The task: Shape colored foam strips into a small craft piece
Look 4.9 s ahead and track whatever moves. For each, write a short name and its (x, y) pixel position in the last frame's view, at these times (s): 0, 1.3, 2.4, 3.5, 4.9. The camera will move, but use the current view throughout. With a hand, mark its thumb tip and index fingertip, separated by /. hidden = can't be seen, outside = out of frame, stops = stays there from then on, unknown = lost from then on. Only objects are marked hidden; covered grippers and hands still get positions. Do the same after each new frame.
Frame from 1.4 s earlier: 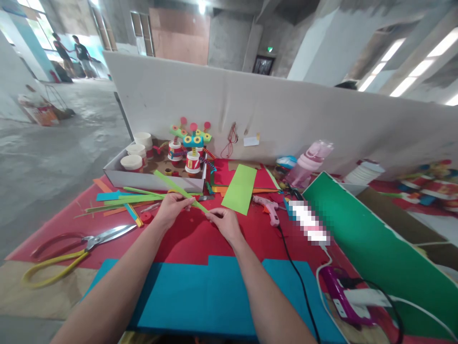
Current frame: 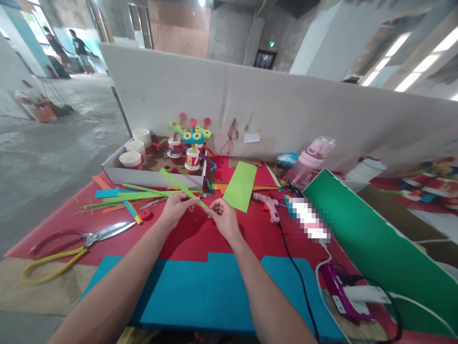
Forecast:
long lime green foam strip: (188, 192) (184, 186) (187, 184) (177, 182) (169, 181)

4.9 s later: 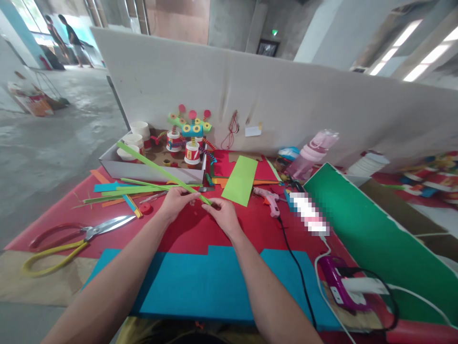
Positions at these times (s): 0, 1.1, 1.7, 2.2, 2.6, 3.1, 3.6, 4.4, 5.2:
long lime green foam strip: (168, 175) (169, 176) (175, 178) (200, 198) (185, 183) (183, 184) (205, 210) (209, 234) (217, 245)
left hand: (202, 194)/(199, 199) (203, 195)/(199, 200) (201, 194)/(195, 201) (207, 200)/(202, 203) (197, 189)/(190, 196) (185, 183)/(178, 189) (203, 196)/(197, 202) (206, 201)/(198, 206) (189, 187)/(183, 192)
right hand: (202, 205)/(202, 204) (206, 202)/(204, 201) (205, 203)/(204, 208) (204, 206)/(202, 208) (206, 208)/(206, 213) (226, 194)/(222, 202) (200, 205)/(200, 215) (198, 204)/(197, 214) (194, 217)/(194, 228)

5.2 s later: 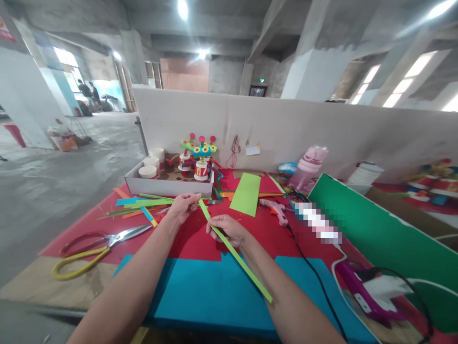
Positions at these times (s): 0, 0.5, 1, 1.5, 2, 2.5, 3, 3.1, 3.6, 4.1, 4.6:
long lime green foam strip: (230, 247) (225, 241) (225, 252) (217, 222) (216, 231) (214, 222) (216, 227) (216, 227) (238, 207) (236, 206) (251, 192)
left hand: (202, 195)/(196, 200) (215, 203)/(215, 209) (197, 192)/(193, 196) (225, 213)/(220, 223) (227, 223)/(222, 232) (222, 213)/(220, 221) (228, 220)/(224, 226) (227, 220)/(224, 226) (227, 224)/(225, 229) (226, 222)/(224, 228) (223, 208)/(219, 217)
right hand: (207, 220)/(208, 232) (211, 210)/(208, 221) (202, 226)/(203, 237) (220, 202)/(215, 206) (238, 196)/(234, 201) (237, 196)/(232, 207) (230, 197)/(230, 212) (222, 203)/(227, 217) (242, 192)/(242, 209) (236, 195)/(240, 210) (227, 200)/(227, 212)

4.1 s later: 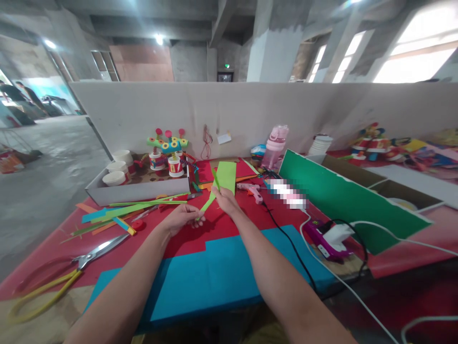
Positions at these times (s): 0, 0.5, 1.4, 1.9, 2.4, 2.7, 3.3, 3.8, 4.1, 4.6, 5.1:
long lime green foam strip: (213, 196) (224, 180) (227, 179) (230, 180) (205, 206) (206, 216) (190, 231) (192, 228) (203, 210) (204, 236) (204, 236)
left hand: (204, 213)/(204, 219) (199, 201)/(198, 210) (201, 203)/(198, 212) (197, 202)/(202, 216) (205, 217)/(204, 225) (203, 207)/(205, 223) (207, 218)/(205, 229) (204, 207)/(205, 218) (204, 207)/(205, 222) (198, 198)/(191, 215) (198, 200)/(192, 215)
right hand: (211, 186)/(217, 198) (202, 192)/(205, 204) (197, 196)/(201, 211) (216, 183)/(222, 195) (204, 191)/(213, 206) (209, 187)/(217, 201) (211, 188)/(217, 198) (199, 195)/(201, 205) (210, 187)/(214, 199) (199, 196)/(198, 196) (196, 199)/(199, 201)

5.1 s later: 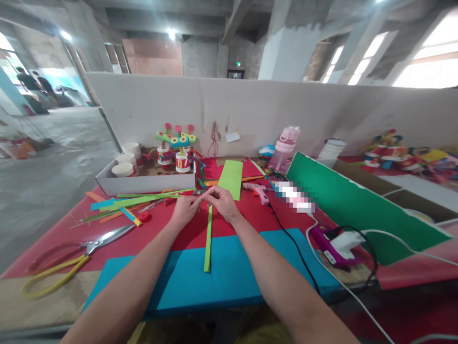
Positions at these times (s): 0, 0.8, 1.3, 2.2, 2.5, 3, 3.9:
left hand: (204, 196)/(197, 211) (200, 190)/(197, 208) (207, 201)/(202, 214) (187, 194)/(185, 186) (178, 190)/(178, 187) (162, 189)/(166, 193) (193, 198)/(198, 189)
right hand: (203, 195)/(205, 197) (213, 186)/(213, 190) (212, 201)/(214, 213) (212, 188)/(211, 200) (213, 185)/(212, 198) (221, 191)/(214, 185) (208, 190)/(211, 174)

